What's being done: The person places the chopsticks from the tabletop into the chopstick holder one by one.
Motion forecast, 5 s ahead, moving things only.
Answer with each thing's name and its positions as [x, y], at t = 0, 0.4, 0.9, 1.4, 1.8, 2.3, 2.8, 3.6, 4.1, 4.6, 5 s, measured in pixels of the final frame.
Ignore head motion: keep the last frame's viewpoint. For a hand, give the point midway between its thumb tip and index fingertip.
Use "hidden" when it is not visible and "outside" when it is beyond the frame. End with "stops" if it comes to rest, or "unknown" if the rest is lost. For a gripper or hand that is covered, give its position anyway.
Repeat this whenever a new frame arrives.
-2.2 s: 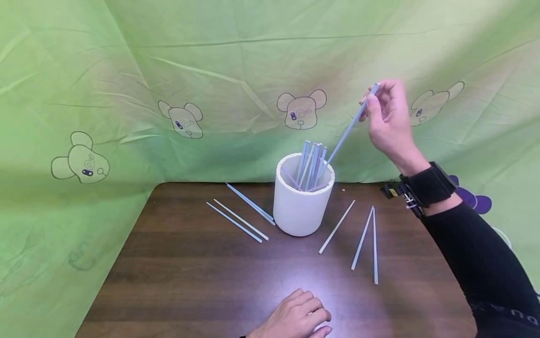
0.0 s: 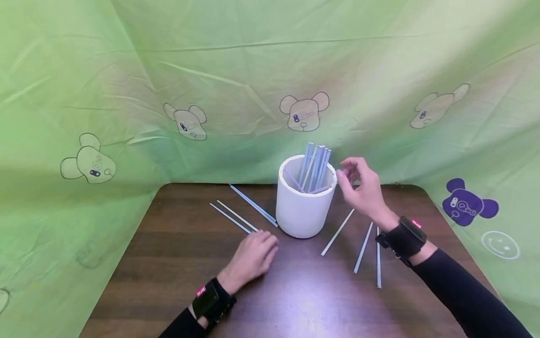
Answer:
light blue chopstick: [253, 207] [253, 207] [253, 205] [252, 209] [242, 205] [254, 170] [275, 143] [291, 164] [295, 172] hidden hidden
left hand: [278, 252] [269, 222] [271, 224] [274, 225] [266, 210] [261, 158] [262, 111] [290, 140] [297, 154] [280, 152] [271, 184]
right hand: [344, 170] [315, 224] [297, 278] [294, 285] [294, 280] [295, 276] [296, 276] stops

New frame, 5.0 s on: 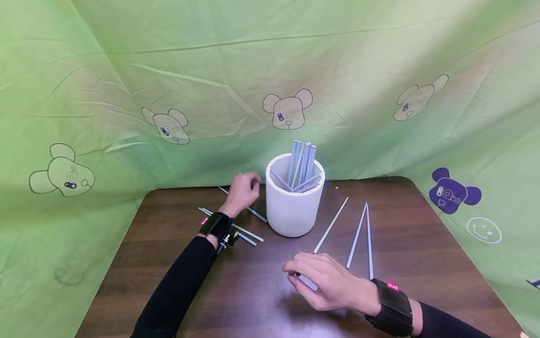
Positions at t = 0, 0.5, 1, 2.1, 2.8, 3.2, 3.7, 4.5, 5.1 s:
light blue chopstick: [249, 208] [249, 208] [236, 206] [236, 170] [252, 142] [272, 151] [278, 164] [282, 179] hidden
left hand: [259, 184] [257, 221] [261, 221] [243, 171] [248, 116] [272, 128] [279, 148] [278, 163] [296, 212]
right hand: [288, 282] [288, 283] [285, 287] [285, 288] [281, 292] [284, 291] [286, 291] [291, 283] [313, 249]

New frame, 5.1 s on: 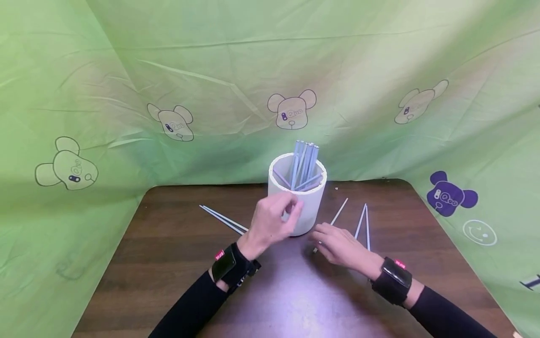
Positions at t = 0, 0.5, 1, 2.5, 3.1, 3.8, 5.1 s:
pale green chopstick: [333, 222] [330, 223] [326, 227] [338, 128] [316, 160] [311, 169] hidden
left hand: [300, 209] [321, 285] [321, 301] [328, 328] [326, 330] [299, 282] [265, 237]
right hand: [314, 248] [317, 249] [311, 255] [362, 101] [329, 140] [326, 157] [295, 267]

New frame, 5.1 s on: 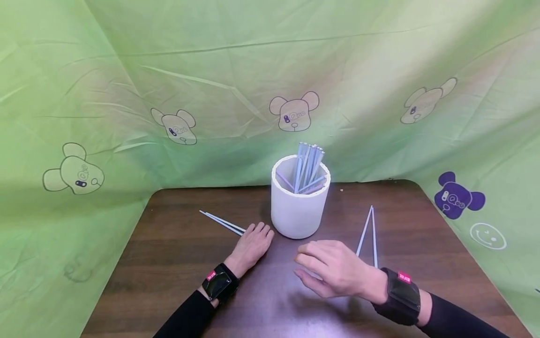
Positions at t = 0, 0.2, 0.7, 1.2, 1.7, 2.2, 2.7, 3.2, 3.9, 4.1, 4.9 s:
pale green chopstick: [235, 226] [236, 226] [235, 215] [257, 191] [282, 190] [286, 159] [287, 165] [283, 170] [280, 175] stops
light blue chopstick: [363, 238] [363, 238] [363, 238] [363, 238] [363, 238] [363, 238] [363, 238] [363, 238] [363, 238] [363, 238] [349, 234]
left hand: [268, 240] [268, 237] [266, 217] [264, 188] [272, 156] [275, 133] [291, 145] [284, 150] [281, 160] [287, 178] [311, 287]
right hand: [297, 272] [300, 270] [298, 277] [296, 280] [292, 284] [294, 285] [295, 284] [298, 280] [350, 266] [353, 267] [333, 260]

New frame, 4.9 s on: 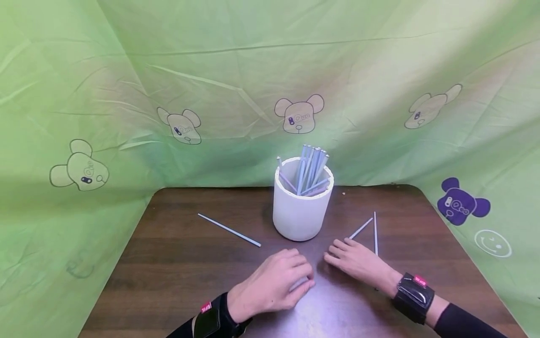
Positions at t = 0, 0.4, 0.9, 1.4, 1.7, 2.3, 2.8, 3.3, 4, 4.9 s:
light blue chopstick: [352, 237] [335, 244] [323, 243] [329, 165] [338, 122] [318, 148] [311, 168] hidden hidden hidden
left hand: [314, 289] outside outside outside outside outside outside [314, 325] [256, 248] [259, 240]
right hand: [334, 263] [325, 254] [327, 228] [350, 132] [354, 96] [328, 121] [320, 149] [318, 147] [324, 184] [298, 289]

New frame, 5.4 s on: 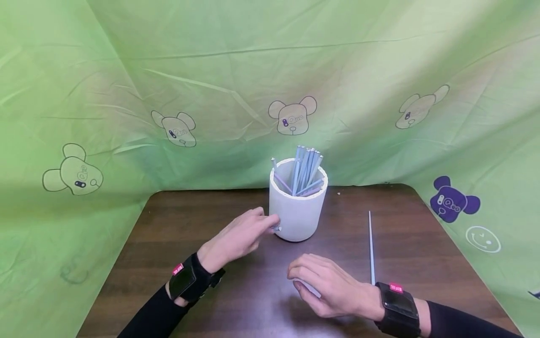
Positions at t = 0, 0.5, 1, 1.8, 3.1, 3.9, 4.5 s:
light blue chopstick: [253, 230] [282, 205] [293, 159] [285, 166] [281, 178] stops
left hand: [273, 235] [289, 184] [287, 135] [282, 148] [286, 152] [317, 253] [329, 315]
right hand: [293, 288] [292, 289] [294, 287] [298, 287] [307, 281] [367, 277] [362, 274]

